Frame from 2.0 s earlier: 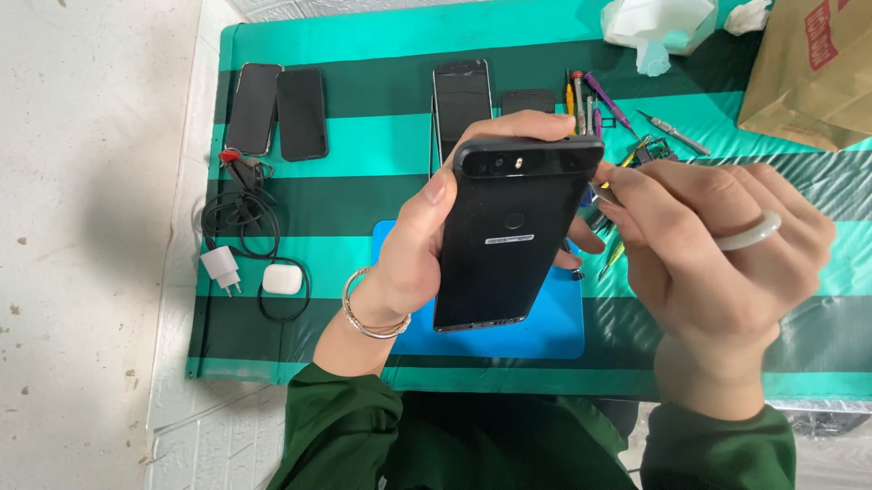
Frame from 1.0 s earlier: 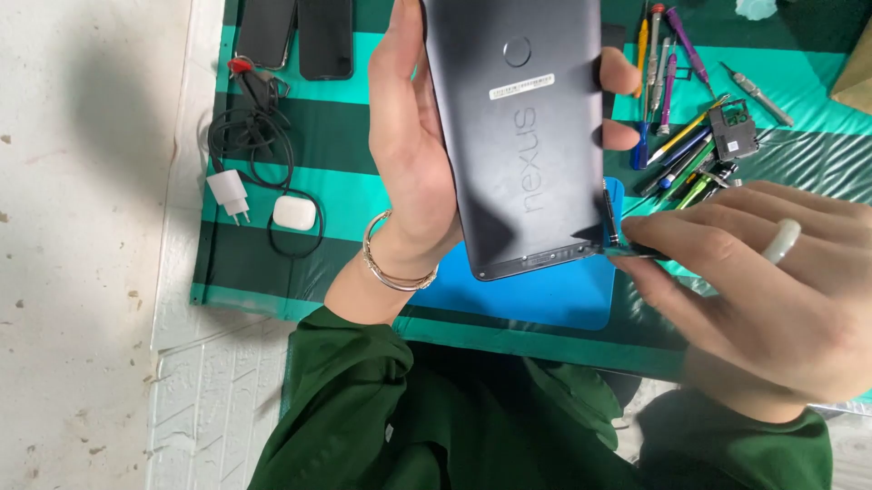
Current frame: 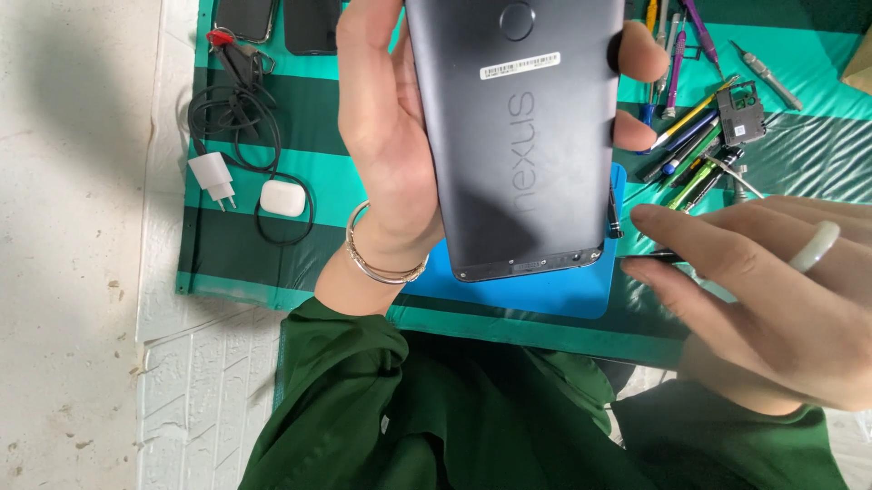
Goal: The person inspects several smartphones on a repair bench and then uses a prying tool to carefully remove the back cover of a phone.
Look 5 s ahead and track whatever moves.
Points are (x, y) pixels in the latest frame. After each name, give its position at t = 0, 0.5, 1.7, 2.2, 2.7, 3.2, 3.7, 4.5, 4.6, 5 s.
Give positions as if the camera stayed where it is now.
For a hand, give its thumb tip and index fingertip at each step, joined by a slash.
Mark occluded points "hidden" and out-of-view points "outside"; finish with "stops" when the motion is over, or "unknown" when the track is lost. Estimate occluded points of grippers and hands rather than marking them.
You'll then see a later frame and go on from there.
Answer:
dark gray Nexus smartphone with barcode sticker: (519, 93) (511, 96) (540, 69) (573, 19) outside outside (696, 135) (708, 200) (698, 198) (749, 236)
black-handled metal prying tool: (659, 256) (661, 257) (692, 284) (796, 241) (853, 200) (847, 158) outside outside outside outside
left hand: (395, 60)/outside (389, 59)/outside outside (578, 23)/outside (603, 31)/outside (641, 70)/outside (684, 244)/(767, 76) (671, 260)/(746, 202) (683, 264)/(744, 209) (709, 330)/(792, 139)
right hand: (629, 288)/(637, 212) (639, 290)/(644, 211) (612, 240)/(629, 227) (701, 166)/(736, 168) (728, 150)/(759, 137) (730, 131)/(722, 76) (761, 214)/outside (737, 298)/(724, 73) (713, 294)/(719, 79) (820, 338)/(758, 101)

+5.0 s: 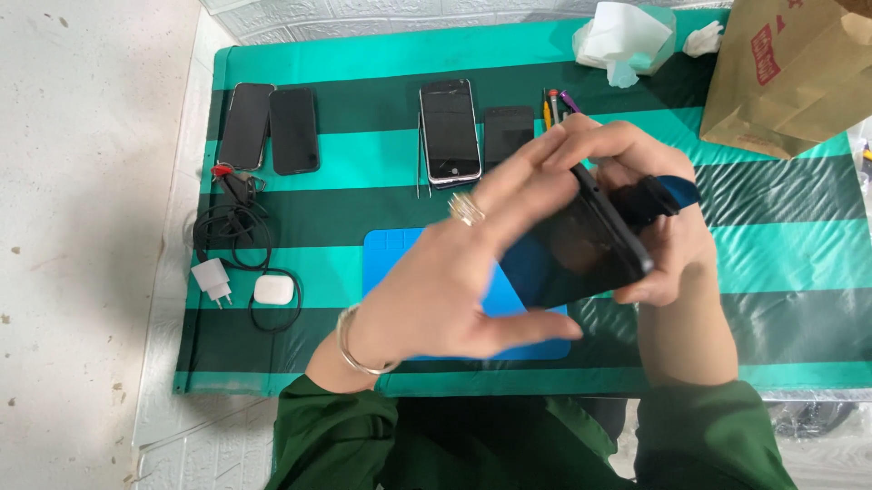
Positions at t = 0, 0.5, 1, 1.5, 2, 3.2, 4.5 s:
dark gray Nexus smartphone with barcode sticker: (572, 245) (618, 259) (604, 268) (587, 213) (579, 209) (555, 237) (580, 249)
black-handled metal prying tool: (654, 199) (721, 192) (750, 205) (762, 249) (775, 266) (798, 147) (687, 243)
left hand: (572, 312)/(563, 186) (534, 205)/(597, 238) (529, 258)/(602, 271) (519, 241)/(598, 204) (511, 238)/(556, 184) (486, 243)/(526, 197) (522, 288)/(604, 205)
right hand: (626, 300)/(562, 168) (696, 282)/(603, 174) (718, 300)/(641, 172) (660, 214)/(671, 180) (658, 231)/(679, 208) (758, 165)/(760, 133) (681, 210)/(694, 191)

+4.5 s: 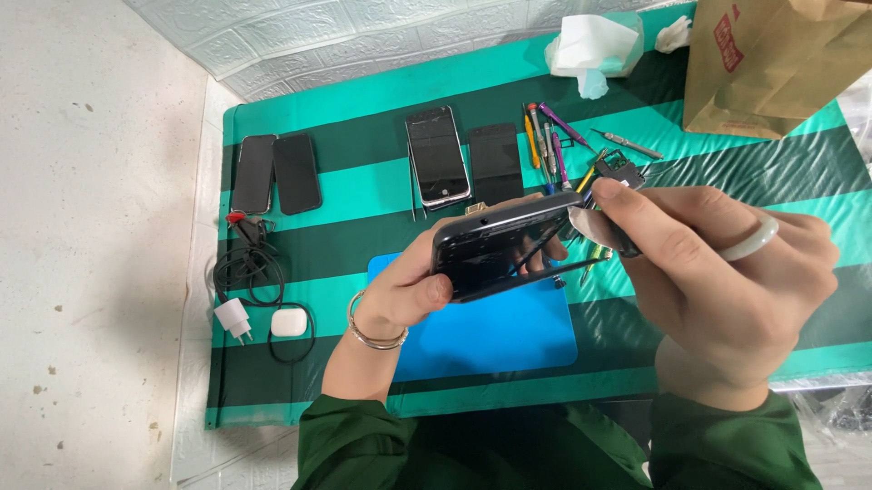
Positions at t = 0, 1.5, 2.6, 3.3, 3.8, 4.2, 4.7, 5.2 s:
dark gray Nexus smartphone with barcode sticker: (507, 248) (485, 268) (484, 260) (482, 256) (458, 239) (486, 232) (471, 205) (445, 233)
black-handled metal prying tool: (610, 231) (603, 260) (598, 262) (576, 250) (614, 215) (581, 232) (551, 209) (527, 229)
left hand: (447, 289)/(535, 206) (417, 218)/(466, 199) (414, 215)/(462, 200) (433, 296)/(442, 274) (418, 213)/(454, 194) (405, 194)/(492, 180) (481, 225)/(427, 112) (388, 221)/(479, 113)
right hand: (601, 202)/(608, 183) (595, 256)/(584, 248) (593, 269)/(576, 249) (580, 262)/(570, 230) (621, 213)/(589, 187) (522, 244)/(536, 214) (497, 249)/(518, 198) (502, 230)/(487, 193)

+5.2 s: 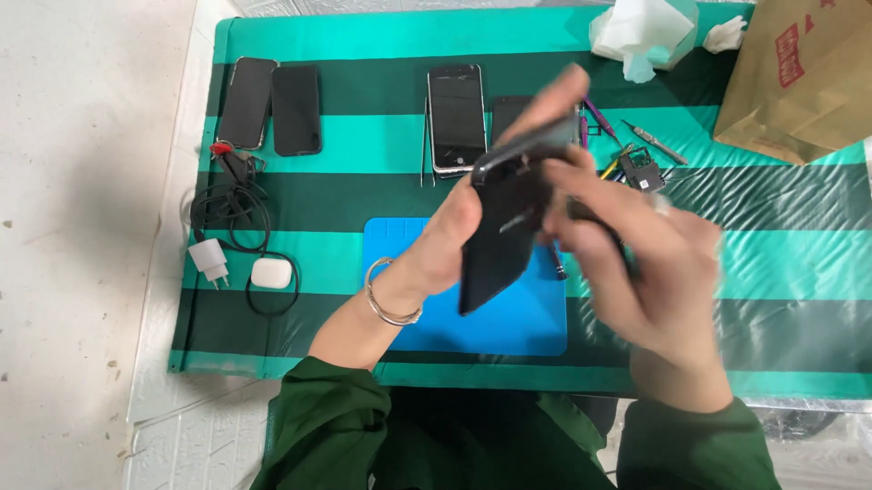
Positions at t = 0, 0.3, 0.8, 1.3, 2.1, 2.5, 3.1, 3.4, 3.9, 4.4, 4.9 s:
dark gray Nexus smartphone with barcode sticker: (507, 218) (523, 238) (527, 260) (545, 265) (571, 262) (577, 258) (574, 256) (569, 254) (565, 242) (557, 240) (538, 263)
black-handled metal prying tool: (599, 229) (641, 230) (633, 221) (638, 236) (644, 237) hidden hidden hidden hidden hidden hidden
left hand: (469, 200)/(567, 83) (469, 189)/(610, 134) (483, 226)/(608, 181) (500, 258)/(616, 196) (521, 299)/(622, 212) (526, 305)/(622, 208) (536, 303)/(618, 204) (538, 303)/(612, 204) (533, 285)/(607, 192) (529, 274)/(601, 187) (520, 261)/(601, 186)
right hand: (570, 225)/(557, 180) (634, 241)/(650, 225) (619, 220)/(638, 215) (663, 227)/(649, 222) (689, 258)/(648, 237) (722, 264)/(643, 237) (730, 258)/(633, 222) (717, 252)/(629, 220) (669, 220)/(617, 212) (636, 209)/(614, 205) (649, 209)/(606, 209)

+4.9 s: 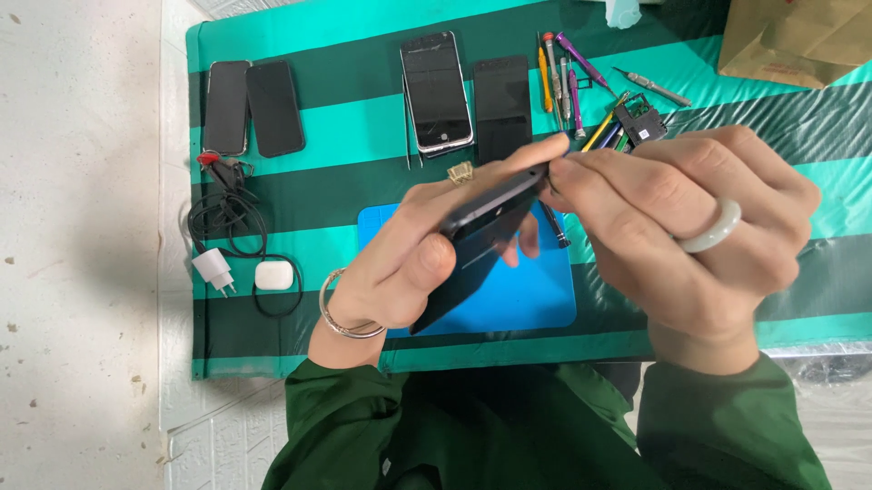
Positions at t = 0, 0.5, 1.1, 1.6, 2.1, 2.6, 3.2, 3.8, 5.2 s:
dark gray Nexus smartphone with barcode sticker: (477, 248) hidden (550, 291) hidden (533, 302) hidden (479, 325) hidden (276, 261)
black-handled metal prying tool: hidden (606, 240) (597, 260) (606, 258) (596, 253) (594, 223) (579, 222) (628, 209) (488, 277)
left hand: (441, 251)/(548, 152) (406, 239)/(588, 200) (419, 232)/(592, 207) (424, 218)/(585, 200) (412, 248)/(589, 217) (424, 268)/(581, 194) (435, 281)/(577, 199) (368, 188)/(484, 148) (366, 189)/(363, 134)
right hand: (595, 171)/(555, 177) (632, 227)/(593, 219) (610, 258)/(596, 224) (623, 244)/(608, 231) (616, 251)/(599, 235) (603, 237)/(601, 210) (590, 224)/(592, 210) (607, 197)/(616, 176) (491, 275)/(494, 256)

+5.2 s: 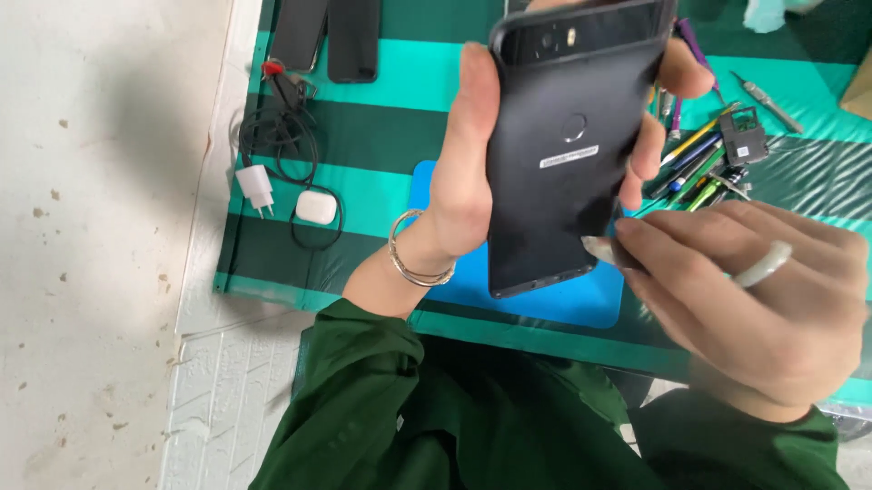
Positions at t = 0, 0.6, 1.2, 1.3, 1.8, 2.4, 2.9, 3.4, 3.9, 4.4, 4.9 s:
dark gray Nexus smartphone with barcode sticker: (565, 157) (551, 214) (590, 234) stops
black smartphone: (656, 84) (656, 84) (656, 84) (675, 106) hidden (645, 177) (634, 176) (650, 181) (610, 209) (581, 212) (594, 206)
black-handled metal prying tool: (616, 253) (783, 113) outside outside outside (734, 162) (775, 184) (774, 193) (777, 210) (750, 210) (737, 193)
left hand: (479, 129)/(486, 67) (569, 179)/(552, 157) (633, 97)/(604, 30) (636, 97)/(619, 21) (624, 51)/(690, 8) (601, 148)/(682, 118) (616, 187)/(676, 125) (642, 238)/(676, 133) (639, 211)/(681, 163) (609, 236)/(648, 191) (604, 255)/(651, 156)
right hand: (621, 252)/(629, 232) (732, 90)/(745, 93) outside outside (815, 95)/(808, 65) (755, 177)/(752, 124) (733, 158)/(744, 138) (716, 167)/(732, 139) (746, 206)/(730, 172) (684, 222)/(702, 183) (725, 198)/(680, 167)

